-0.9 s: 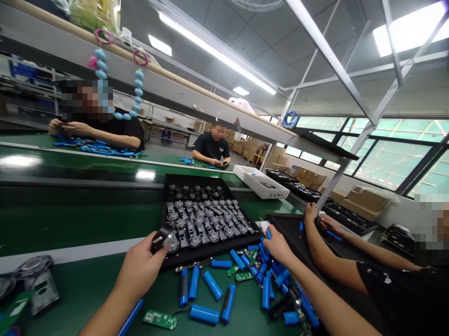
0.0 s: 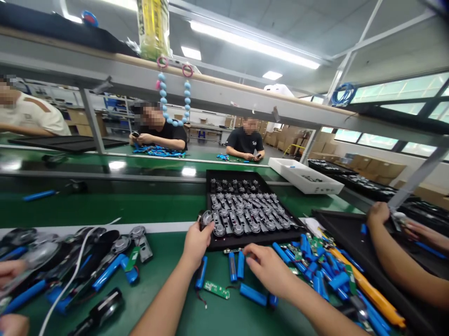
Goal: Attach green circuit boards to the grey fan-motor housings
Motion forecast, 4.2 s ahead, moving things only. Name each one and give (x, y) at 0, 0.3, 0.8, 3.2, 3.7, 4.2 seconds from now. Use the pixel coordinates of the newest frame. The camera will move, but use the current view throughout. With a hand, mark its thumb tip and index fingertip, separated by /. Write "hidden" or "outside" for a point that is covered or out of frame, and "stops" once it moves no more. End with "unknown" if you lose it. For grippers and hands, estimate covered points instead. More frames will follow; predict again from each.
black fan housing with grey motor: (206, 221) (210, 226) (217, 233) hidden (253, 238) (253, 238)
grey fan-motor housing: hidden hidden hidden hidden (217, 203) (225, 219)
left hand: (213, 219)/(213, 218) (172, 233)/(170, 230) (156, 261)/(165, 254) unknown

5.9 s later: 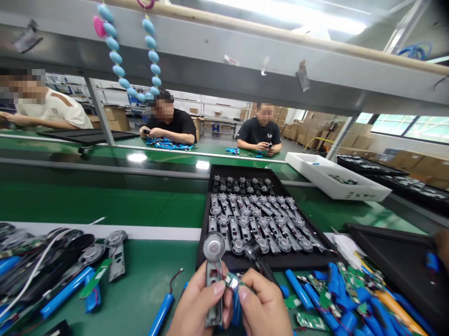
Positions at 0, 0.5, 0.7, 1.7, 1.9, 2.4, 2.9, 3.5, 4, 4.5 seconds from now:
grey fan-motor housing: (214, 267) (210, 269) (210, 269) (210, 267) (205, 260) (197, 252) (188, 250) (204, 265) (199, 266) (222, 281)
green circuit board: (234, 282) (230, 282) (230, 284) (229, 282) (225, 276) (217, 269) (221, 276) (226, 285) (225, 282) (238, 309)
blue battery: (236, 308) (234, 311) (234, 314) (234, 313) (232, 313) (231, 313) (229, 314) (228, 315) (229, 313) hidden
left hand: (224, 279)/(227, 279) (220, 271)/(223, 283) (221, 271)/(223, 285) (223, 269)/(222, 286) (218, 261)/(214, 282) (193, 243)/(182, 268) (206, 251)/(200, 268) (220, 267)/(215, 289) (222, 270)/(216, 273) (239, 306)/(232, 300)
right hand: (234, 282)/(233, 305) (232, 284)/(230, 305) (230, 285)/(227, 308) (234, 283)/(223, 311) (230, 283)/(218, 300) (229, 271)/(225, 290) unknown

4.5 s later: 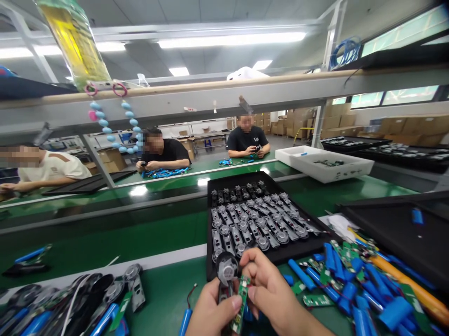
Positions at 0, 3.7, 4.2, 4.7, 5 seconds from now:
grey fan-motor housing: (227, 282) hidden hidden (208, 274) (208, 278)
green circuit board: (241, 301) hidden (247, 289) (246, 270) (239, 283)

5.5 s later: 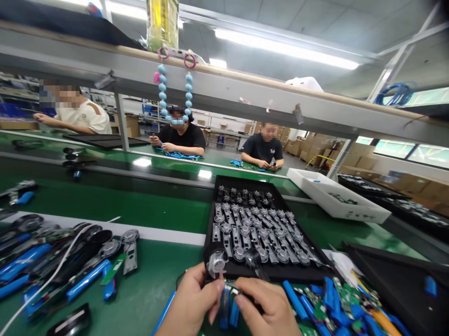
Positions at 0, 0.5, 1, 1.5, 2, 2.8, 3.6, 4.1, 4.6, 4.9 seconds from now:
grey fan-motor housing: (216, 273) (214, 269) (213, 269) (213, 269) (212, 270) (214, 266) hidden hidden (205, 262) (207, 267)
green circuit board: (232, 289) (231, 285) (231, 288) (231, 285) (229, 287) (234, 278) (241, 285) (222, 260) (225, 260) (230, 269)
left hand: (230, 272)/(221, 287) (227, 275)/(220, 294) (226, 272)/(219, 295) (227, 274)/(220, 296) (225, 275)/(219, 293) (231, 271)/(227, 280) unknown
right hand: (238, 299)/(225, 293) (242, 293)/(228, 284) (239, 293)/(227, 284) (242, 292)/(229, 281) (240, 295)/(228, 284) (239, 283)/(228, 284) (232, 296)/(230, 283) (218, 289)/(220, 291) (232, 277)/(227, 283) (231, 274)/(230, 289)

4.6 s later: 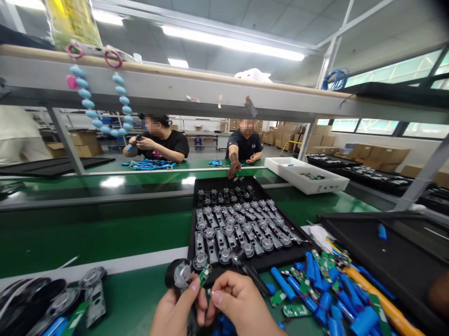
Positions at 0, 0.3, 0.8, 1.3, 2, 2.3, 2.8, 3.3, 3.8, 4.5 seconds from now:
grey fan-motor housing: (182, 284) (185, 289) (190, 295) (199, 302) (197, 304) (190, 293) (200, 298) (193, 277) (194, 285) (194, 288)
green circuit board: (205, 274) (210, 283) (217, 284) (220, 287) (219, 289) (216, 292) (219, 292) (217, 289) (216, 293) (214, 294)
left hand: (201, 276)/(199, 309) (207, 279)/(204, 291) (211, 285)/(206, 301) (217, 292)/(209, 320) (215, 292)/(207, 321) (211, 288)/(202, 321) (217, 298)/(208, 320) (210, 291)/(208, 291) (204, 286)/(211, 279) (198, 278)/(209, 293)
right hand: (211, 293)/(212, 298) (210, 289)/(215, 304) (217, 281)/(223, 295) (221, 287)/(220, 276) (217, 291)/(215, 281) (219, 295)/(209, 280) (220, 292)/(214, 292) (220, 288)/(230, 292) (216, 294)/(219, 311) (214, 294)/(212, 317)

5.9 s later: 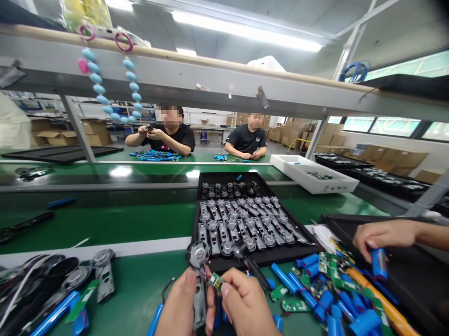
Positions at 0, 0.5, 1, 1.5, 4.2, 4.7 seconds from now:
grey fan-motor housing: (199, 272) (201, 269) (199, 271) (196, 276) outside (130, 248)
green circuit board: (216, 281) (218, 279) (219, 280) (217, 284) outside (154, 273)
white cable: (19, 291) (19, 291) (19, 291) (19, 291) (252, 240) (220, 273)
left hand: (191, 268)/(208, 303) (214, 276)/(212, 290) (213, 276)/(211, 288) (196, 271)/(208, 296) outside (155, 244)/(152, 254)
right hand: (216, 282)/(215, 303) (222, 284)/(216, 300) (219, 284)/(215, 301) (217, 287)/(213, 305) (231, 252)/(236, 233) (212, 267)/(209, 254)

